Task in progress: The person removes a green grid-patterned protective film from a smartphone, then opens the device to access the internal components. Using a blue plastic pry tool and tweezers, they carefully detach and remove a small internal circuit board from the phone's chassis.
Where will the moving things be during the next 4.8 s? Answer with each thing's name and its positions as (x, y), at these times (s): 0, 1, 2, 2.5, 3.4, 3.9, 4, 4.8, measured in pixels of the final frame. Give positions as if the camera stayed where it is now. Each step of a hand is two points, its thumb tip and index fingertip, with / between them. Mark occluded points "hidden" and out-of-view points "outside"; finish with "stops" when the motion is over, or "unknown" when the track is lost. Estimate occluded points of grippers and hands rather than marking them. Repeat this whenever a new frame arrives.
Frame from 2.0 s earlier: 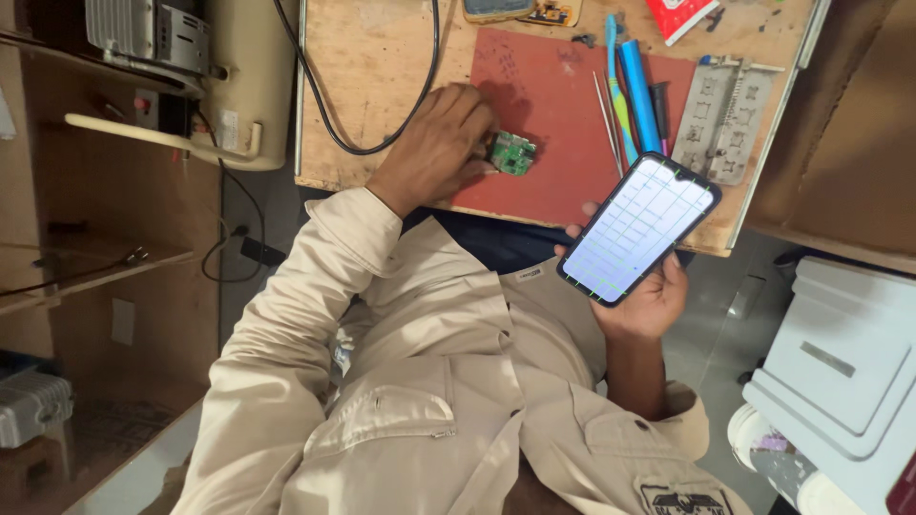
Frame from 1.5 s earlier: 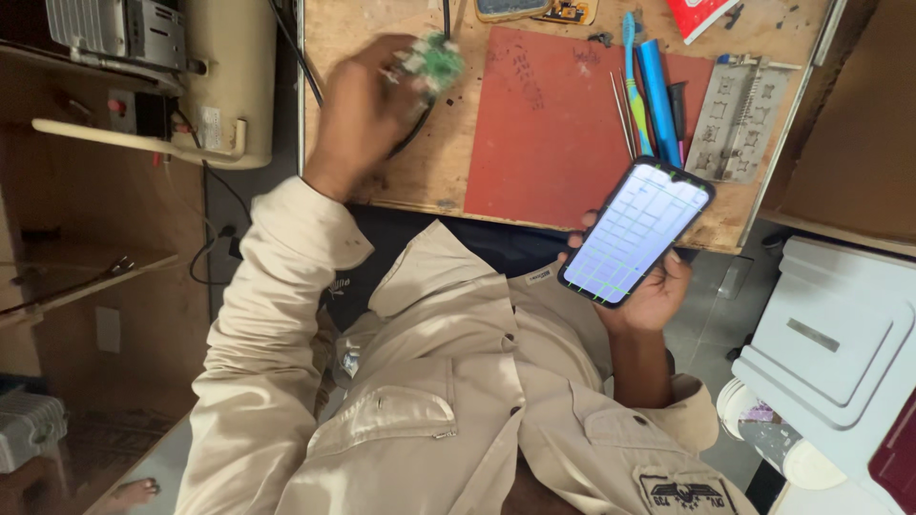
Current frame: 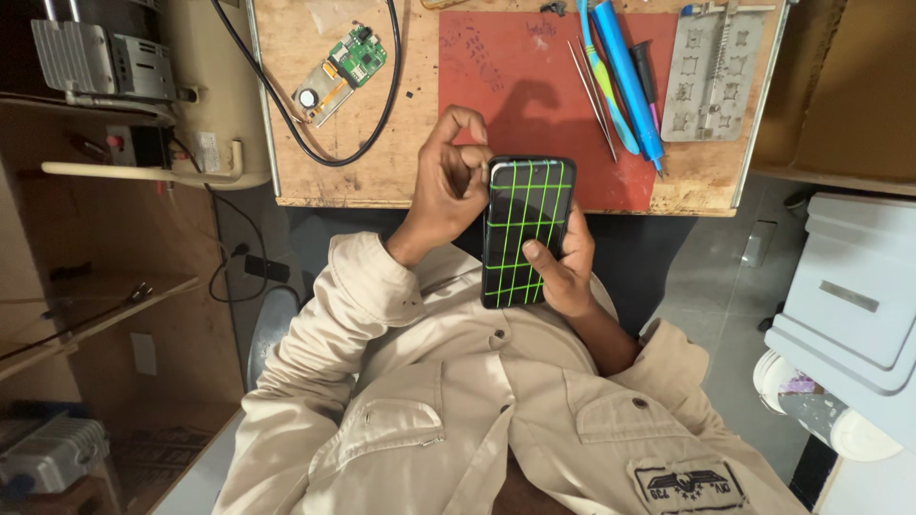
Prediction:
light blue smartphone: (527, 232) (509, 274) (506, 282) (542, 325) (433, 156) (529, 157) (504, 176) (711, 105)
black phone case: (527, 232) (509, 274) (503, 281) (483, 252) (709, 21) (726, 56) stops
green rubber bands: (527, 229) (509, 274) (508, 282) (544, 325) (433, 156) (531, 161) (503, 184) (711, 105)
left hand: (485, 177)/(485, 146) (510, 265)/(502, 210) (501, 278)/(497, 226) (526, 340)/(534, 302) (444, 187)/(415, 122) (496, 183)/(525, 122) (480, 193)/(502, 131) (739, 94)/(742, 102)
right hand: (527, 242)/(543, 188) (562, 227)/(550, 209) (557, 244)/(542, 220) (523, 253)/(515, 202) (756, 32)/outside (584, 180)/(594, 109) (530, 181)/(522, 126) (770, 162)/(801, 145)

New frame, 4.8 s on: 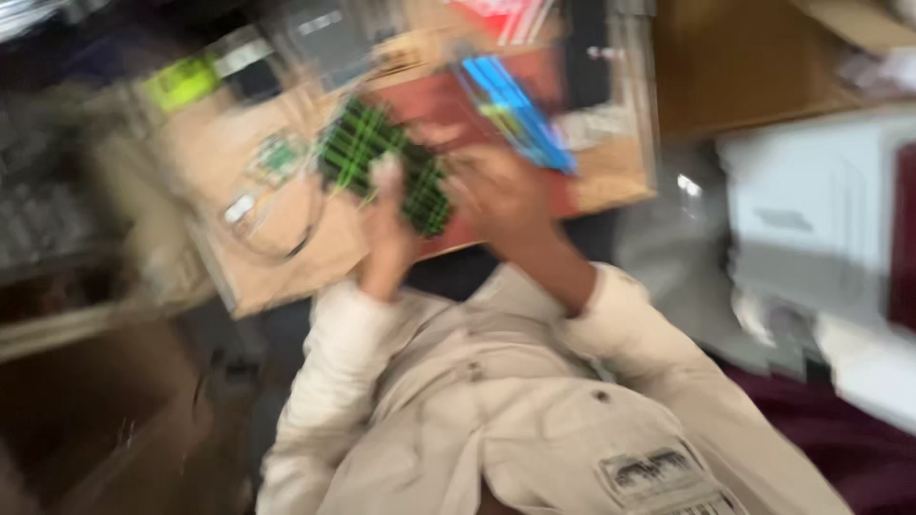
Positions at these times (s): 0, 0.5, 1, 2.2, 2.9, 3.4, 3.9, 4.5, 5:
light blue smartphone: (384, 166) (352, 245) (442, 267) (199, 329) (185, 351) (176, 370) (173, 381) (234, 311) (225, 271)
green rubber bands: (384, 166) (352, 245) hidden (199, 329) (180, 358) (190, 362) (190, 377) (224, 309) (194, 268)
left hand: (386, 153)/(408, 139) (338, 238)/(326, 193) (395, 179)/(401, 140) (163, 335)/(190, 275) (164, 381)/(150, 319) (169, 397)/(147, 332) (147, 411)/(135, 356) (166, 315)/(166, 274) (250, 288)/(207, 251)
right hand: (447, 182)/(449, 159) (419, 193)/(424, 188) (419, 226)/(412, 218) (288, 333)/(264, 319) (276, 331)/(255, 324) (281, 318)/(272, 318) (292, 367)/(281, 362) (292, 345)/(224, 249) (289, 317)/(249, 245)

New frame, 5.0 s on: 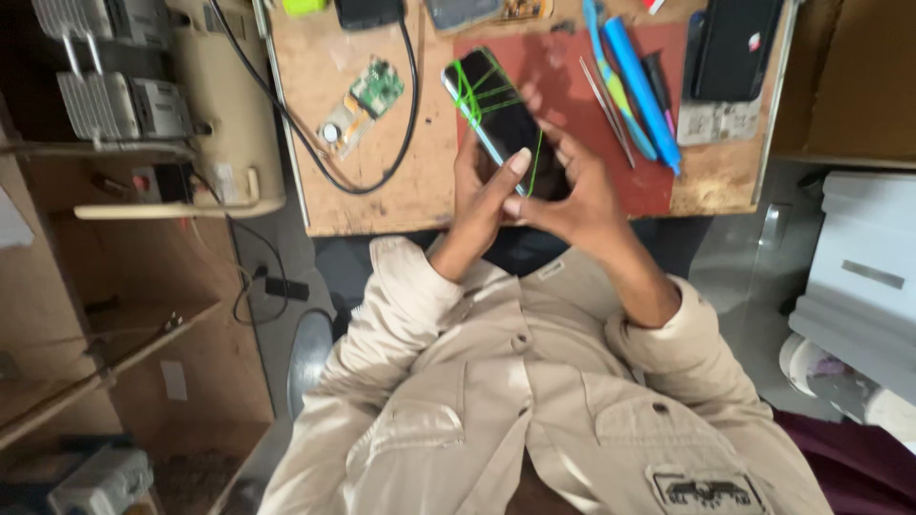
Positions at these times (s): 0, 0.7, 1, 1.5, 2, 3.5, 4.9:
light blue smartphone: (501, 123) (510, 106) (492, 133) (491, 156) (479, 170) (565, 173) (497, 138)
green rubber bands: (482, 100) (491, 73) (470, 92) (471, 105) (436, 109) hidden hidden
left hand: (521, 154)/(505, 94) (536, 176)/(537, 125) (470, 121)/(472, 55) (461, 80)/(473, 30) (449, 80)/(442, 74) outside (514, 136)/(464, 58)
right hand: (510, 203)/(528, 115) (520, 210)/(586, 81) (497, 225)/(563, 109) (497, 240)/(558, 127) (479, 248)/(534, 130) (580, 259)/(593, 153) (556, 209)/(549, 177)

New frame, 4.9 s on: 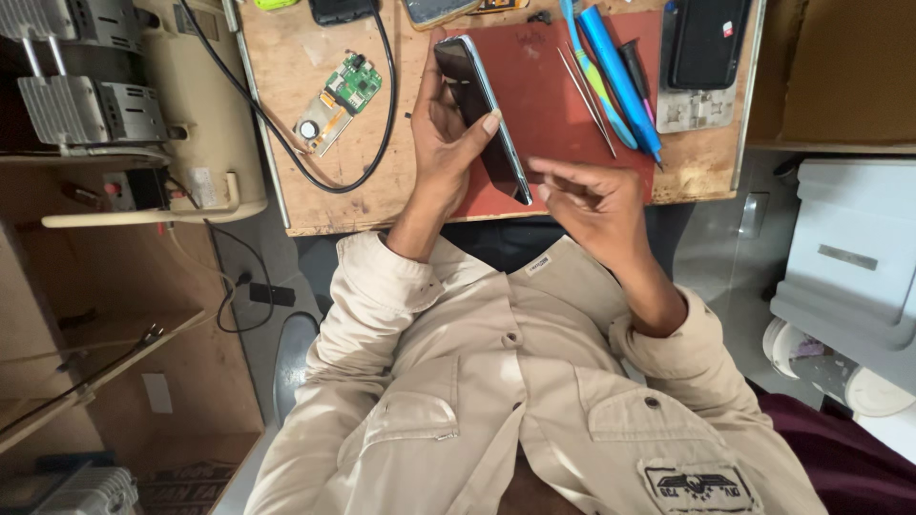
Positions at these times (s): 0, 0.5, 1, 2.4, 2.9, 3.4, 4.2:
light blue smartphone: (482, 120) (491, 124) (488, 127) (522, 135) (518, 140) (521, 141) (501, 133)
left hand: (500, 117)/(447, 38) (513, 127)/(457, 40) (513, 133)/(451, 45) (536, 174)/(540, 55) (530, 182)/(582, 76) (510, 163)/(535, 47) (512, 153)/(467, 84)
right hand: (544, 191)/(536, 159) (537, 195)/(531, 177) (533, 193)/(531, 178) (573, 143)/(580, 92) (580, 151)/(581, 115) (583, 156)/(582, 140) (539, 150)/(546, 142)

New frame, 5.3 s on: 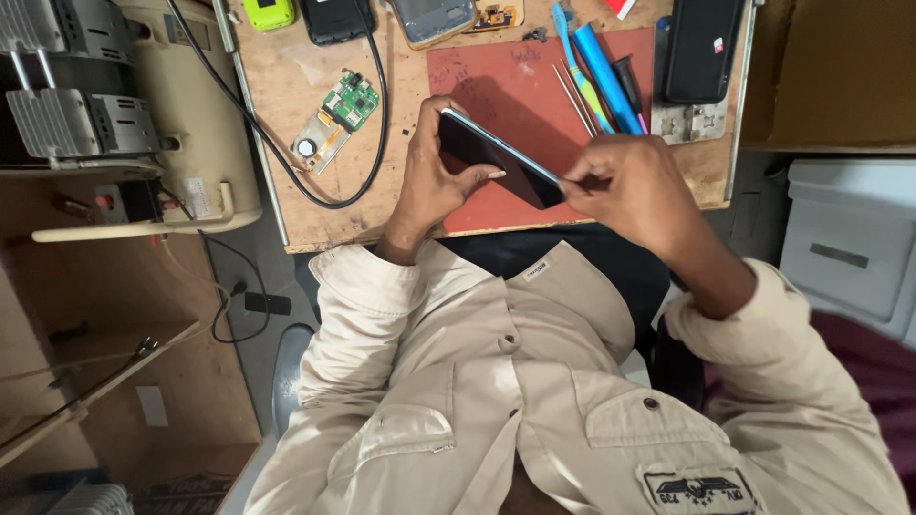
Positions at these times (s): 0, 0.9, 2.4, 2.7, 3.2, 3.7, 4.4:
left hand: (502, 172)/(460, 113) (494, 171)/(454, 123) (495, 173)/(481, 101) (503, 166)/(471, 91) (492, 152)/(474, 111) (518, 174)/(481, 92) (511, 186)/(472, 81)
right hand: (570, 191)/(575, 184) (568, 200)/(563, 180) (522, 212)/(501, 158) (522, 210)/(500, 159) (517, 209)/(501, 158) (521, 201)/(506, 153) (524, 202)/(513, 147)

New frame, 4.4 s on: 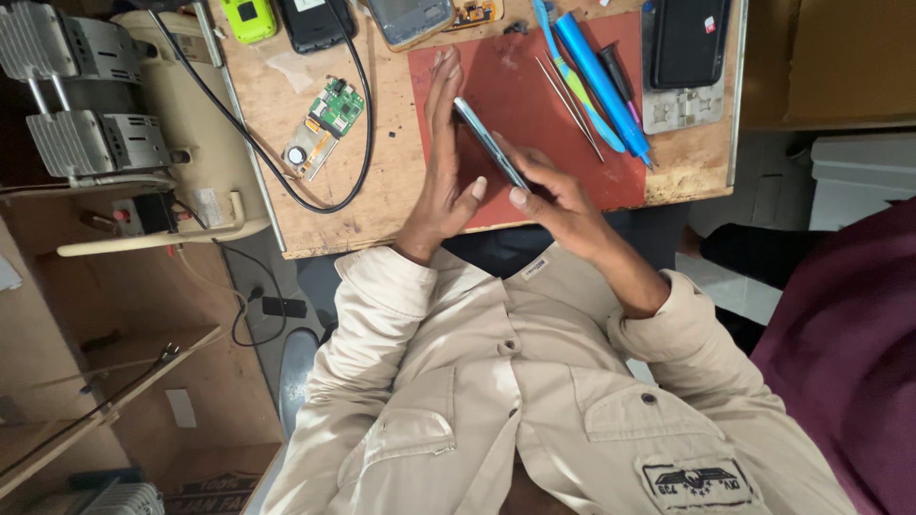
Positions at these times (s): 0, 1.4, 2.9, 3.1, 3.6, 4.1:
light blue smartphone: (491, 146) (475, 133) (508, 128) (511, 132) (520, 132) (506, 143)
left hand: (495, 180)/(449, 77) (499, 173)/(419, 67) (514, 175)/(502, 98) (517, 178)/(505, 104) (504, 172)/(506, 103) (507, 121)/(509, 23)
right hand: (511, 195)/(498, 140) (529, 191)/(525, 163) (512, 217)/(519, 132) (512, 221)/(521, 129) (530, 217)/(524, 133) (510, 227)/(520, 124)

